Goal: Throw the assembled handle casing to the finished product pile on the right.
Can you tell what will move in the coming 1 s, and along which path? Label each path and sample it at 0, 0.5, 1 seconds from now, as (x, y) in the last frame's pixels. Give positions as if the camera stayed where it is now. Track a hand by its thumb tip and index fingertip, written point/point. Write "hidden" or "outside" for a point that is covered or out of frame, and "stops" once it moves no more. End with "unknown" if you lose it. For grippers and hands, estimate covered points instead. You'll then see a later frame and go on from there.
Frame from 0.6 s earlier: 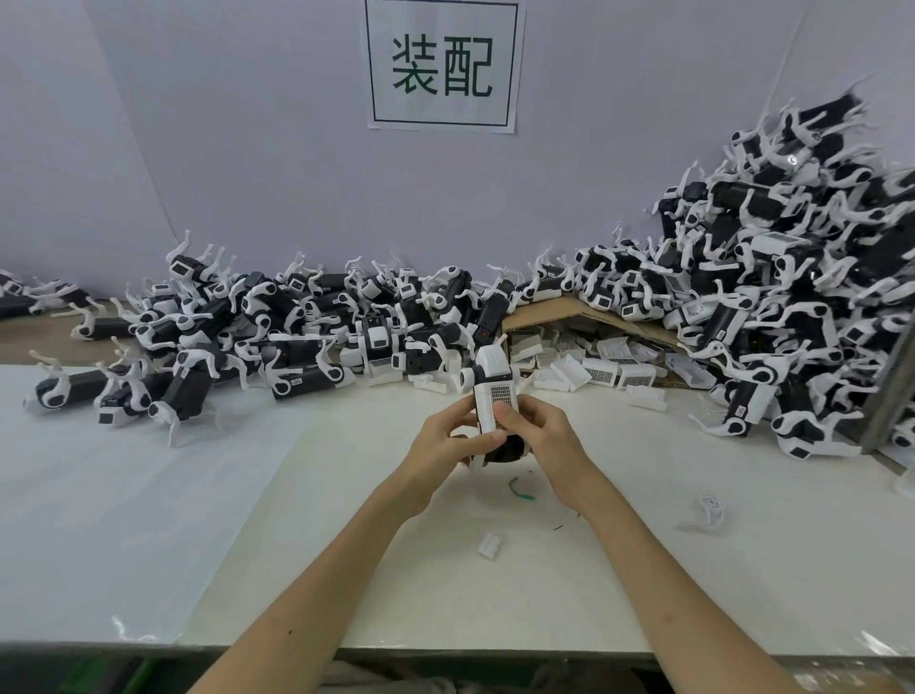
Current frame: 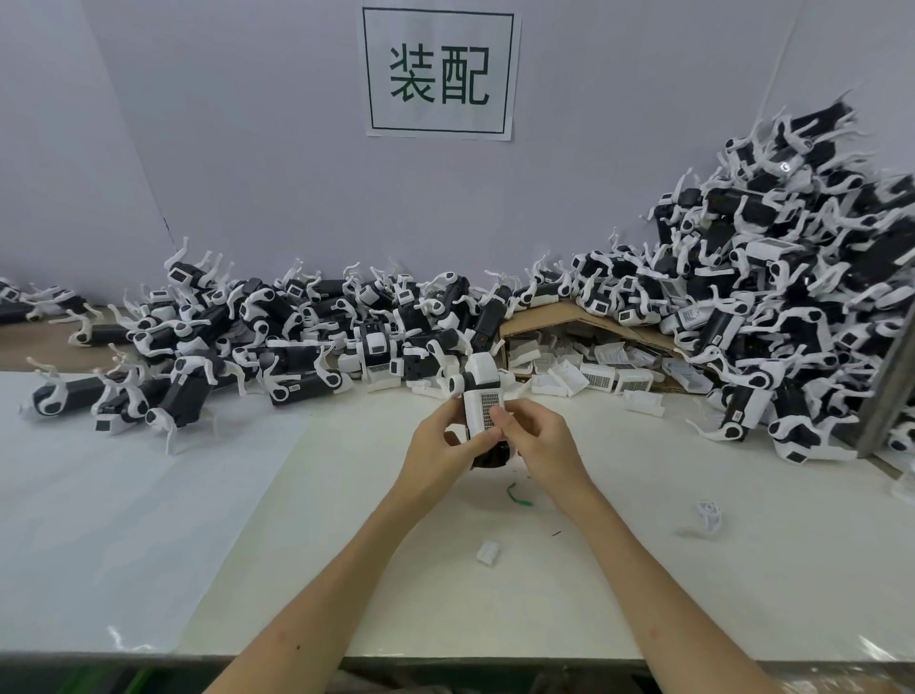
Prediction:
left hand: (501, 424)/(491, 405) (473, 439)/(470, 417) (485, 432)/(480, 401)
right hand: (491, 405)/(487, 412) (505, 399)/(514, 437) (516, 393)/(511, 390)

